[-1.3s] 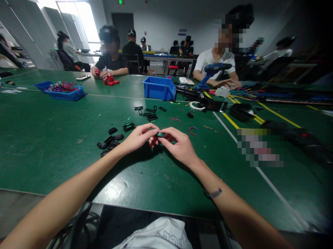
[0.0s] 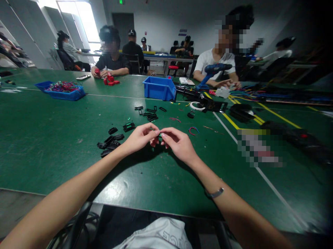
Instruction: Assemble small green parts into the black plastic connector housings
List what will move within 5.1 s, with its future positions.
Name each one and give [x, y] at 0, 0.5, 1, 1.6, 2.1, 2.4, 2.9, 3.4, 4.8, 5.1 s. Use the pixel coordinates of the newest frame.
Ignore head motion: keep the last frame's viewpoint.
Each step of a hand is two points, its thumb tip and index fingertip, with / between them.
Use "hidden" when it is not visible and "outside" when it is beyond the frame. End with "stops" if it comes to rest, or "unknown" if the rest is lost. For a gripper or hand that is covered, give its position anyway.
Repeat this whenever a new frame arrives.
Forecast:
left hand: [161, 132]/[160, 134] [161, 133]/[160, 135] [161, 133]/[161, 135] [160, 133]/[161, 134] [159, 130]/[161, 134] [158, 129]/[155, 139] stops

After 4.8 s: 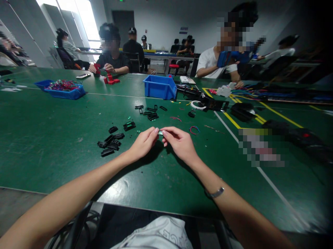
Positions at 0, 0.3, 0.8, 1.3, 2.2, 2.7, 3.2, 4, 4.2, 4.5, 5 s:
left hand: [158, 129]/[156, 140] [159, 129]/[156, 141] [159, 129]/[156, 140] [159, 130]/[156, 141] [159, 130]/[156, 141] [163, 135]/[158, 139] stops

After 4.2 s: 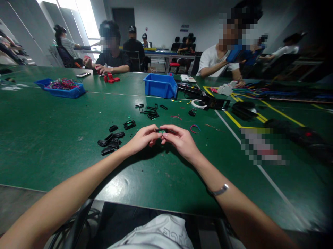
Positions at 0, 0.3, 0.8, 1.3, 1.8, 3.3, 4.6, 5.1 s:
right hand: [163, 135]/[160, 128] [163, 134]/[160, 128] [163, 134]/[160, 128] [163, 134]/[160, 128] [163, 134]/[159, 128] [162, 132]/[166, 131] stops

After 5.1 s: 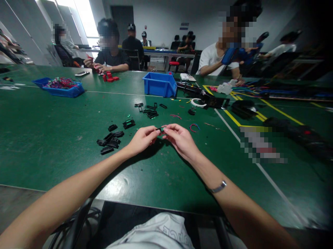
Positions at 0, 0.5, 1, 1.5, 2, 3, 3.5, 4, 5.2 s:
left hand: [161, 131]/[158, 139] [161, 131]/[157, 139] [160, 130]/[156, 139] [160, 129]/[156, 137] [159, 129]/[160, 130] [160, 129]/[160, 132] [160, 130]/[161, 129] stops

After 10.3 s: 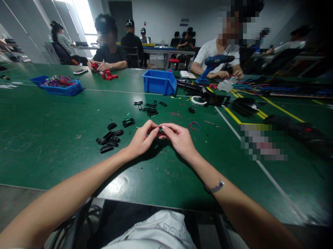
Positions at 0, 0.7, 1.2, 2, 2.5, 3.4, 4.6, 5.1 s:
left hand: [159, 129]/[158, 132] [160, 129]/[158, 133] [159, 129]/[157, 133] [157, 126]/[158, 128] [159, 132]/[163, 125] stops

